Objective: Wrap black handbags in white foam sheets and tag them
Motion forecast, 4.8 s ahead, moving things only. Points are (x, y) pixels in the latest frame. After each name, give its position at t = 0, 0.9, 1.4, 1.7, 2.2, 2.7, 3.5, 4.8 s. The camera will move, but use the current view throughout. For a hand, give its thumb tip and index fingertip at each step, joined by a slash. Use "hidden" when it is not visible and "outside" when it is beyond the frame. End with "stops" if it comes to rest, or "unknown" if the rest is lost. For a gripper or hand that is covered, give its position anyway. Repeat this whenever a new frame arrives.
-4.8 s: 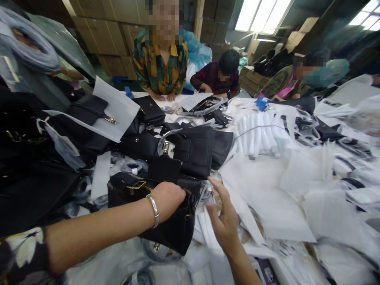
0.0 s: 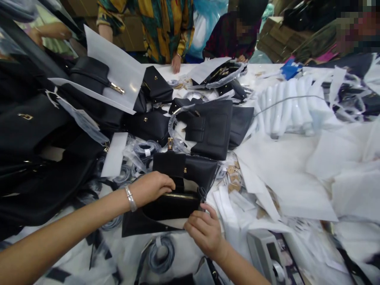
black handbag with gold clasp: (163, 210) (156, 167) (170, 134) (170, 137) (170, 140) (174, 141) (174, 142) (168, 220)
left hand: (174, 190)/(178, 193) (185, 139)/(181, 137) (180, 108)/(179, 109) (180, 110)/(179, 112) (183, 111)/(182, 112) (175, 105)/(174, 106) (185, 113)/(184, 112) outside
right hand: (189, 222)/(186, 227) (192, 144)/(184, 149) (188, 116)/(184, 117) (192, 123)/(191, 122) (188, 116)/(185, 110) (193, 117)/(190, 113) (194, 115)/(192, 111) outside

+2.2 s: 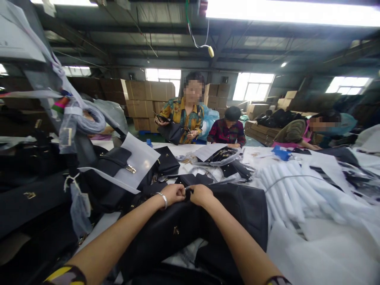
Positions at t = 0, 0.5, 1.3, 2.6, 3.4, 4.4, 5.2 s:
black handbag with gold clasp: (166, 234) (170, 235) (170, 238) (157, 283) stops
left hand: (187, 191)/(185, 191) (178, 183)/(178, 184) (188, 197)/(187, 195) unknown
right hand: (191, 197)/(188, 189) (197, 199)/(194, 193) (198, 198)/(196, 192) unknown

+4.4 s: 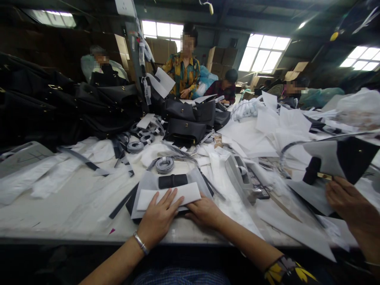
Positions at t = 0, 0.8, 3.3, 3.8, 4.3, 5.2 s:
black handbag covered in foam sheet: (169, 190) (169, 192) hidden (172, 186) (177, 196) (174, 192)
long white foam sleeve: hidden hidden hidden hidden (212, 149) (224, 154)
right hand: (187, 215)/(184, 206) (208, 203)/(213, 186) unknown

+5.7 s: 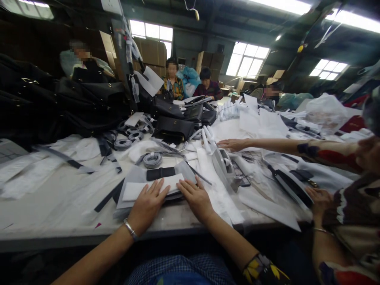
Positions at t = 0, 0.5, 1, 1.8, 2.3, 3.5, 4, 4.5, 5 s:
black handbag covered in foam sheet: (159, 182) (158, 184) (156, 186) (153, 186) (148, 172) (146, 168) stops
folded white foam pad: (153, 188) (153, 189) (148, 191) (143, 188) (145, 171) stops
thin white foam strip: hidden hidden hidden hidden hidden (215, 195) (214, 197) (194, 194) (174, 208)
left hand: (160, 198)/(170, 188) (158, 199)/(175, 187) (160, 199)/(169, 186) (157, 194)/(163, 180) (148, 178)/(147, 161) (147, 179)/(141, 160) stops
right hand: (183, 194)/(176, 186) (192, 202)/(191, 196) (178, 201)/(182, 195) (174, 201)/(173, 192) (195, 187)/(193, 190) outside (217, 202)/(213, 201) (189, 196)/(185, 197) (163, 203)/(171, 183)

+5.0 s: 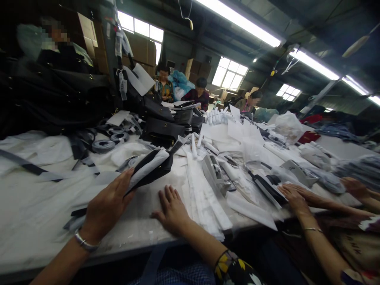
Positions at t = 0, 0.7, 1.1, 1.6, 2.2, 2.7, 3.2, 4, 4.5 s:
black handbag covered in foam sheet: (137, 176) (139, 192) stops
folded white foam pad: (134, 179) (131, 194) (135, 201) stops
thin white foam strip: (166, 218) (162, 224) (162, 224) (162, 224) (165, 167) (163, 165) (165, 198) (162, 200) (163, 197)
left hand: (134, 188)/(133, 169) (141, 205)/(157, 193) (150, 214)/(161, 201) (148, 214)/(162, 202) (145, 215)/(162, 201) (146, 214)/(161, 200) (151, 212)/(160, 197) (152, 215)/(165, 200) (149, 213)/(164, 197)
right hand: (153, 213)/(161, 190) (170, 213)/(165, 211) (168, 205)/(164, 195) (162, 176)/(159, 175) (158, 161)/(160, 160) (167, 157)/(165, 157) (173, 210)/(164, 210) (167, 233)/(164, 220) (168, 203)/(162, 200)

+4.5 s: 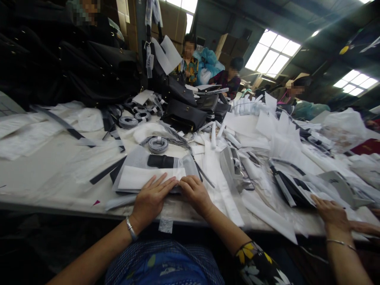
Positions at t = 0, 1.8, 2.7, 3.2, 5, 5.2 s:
thin white foam strip: (177, 180) (181, 180) (178, 221) (185, 188) (185, 177) (186, 176)
left hand: (162, 192)/(178, 181) (173, 192)/(180, 184) stops
right hand: (181, 187)/(176, 183) (190, 166)/(185, 168) (180, 242)/(168, 240) (187, 192)/(177, 190) (245, 161)/(245, 164) (254, 168)/(255, 171)

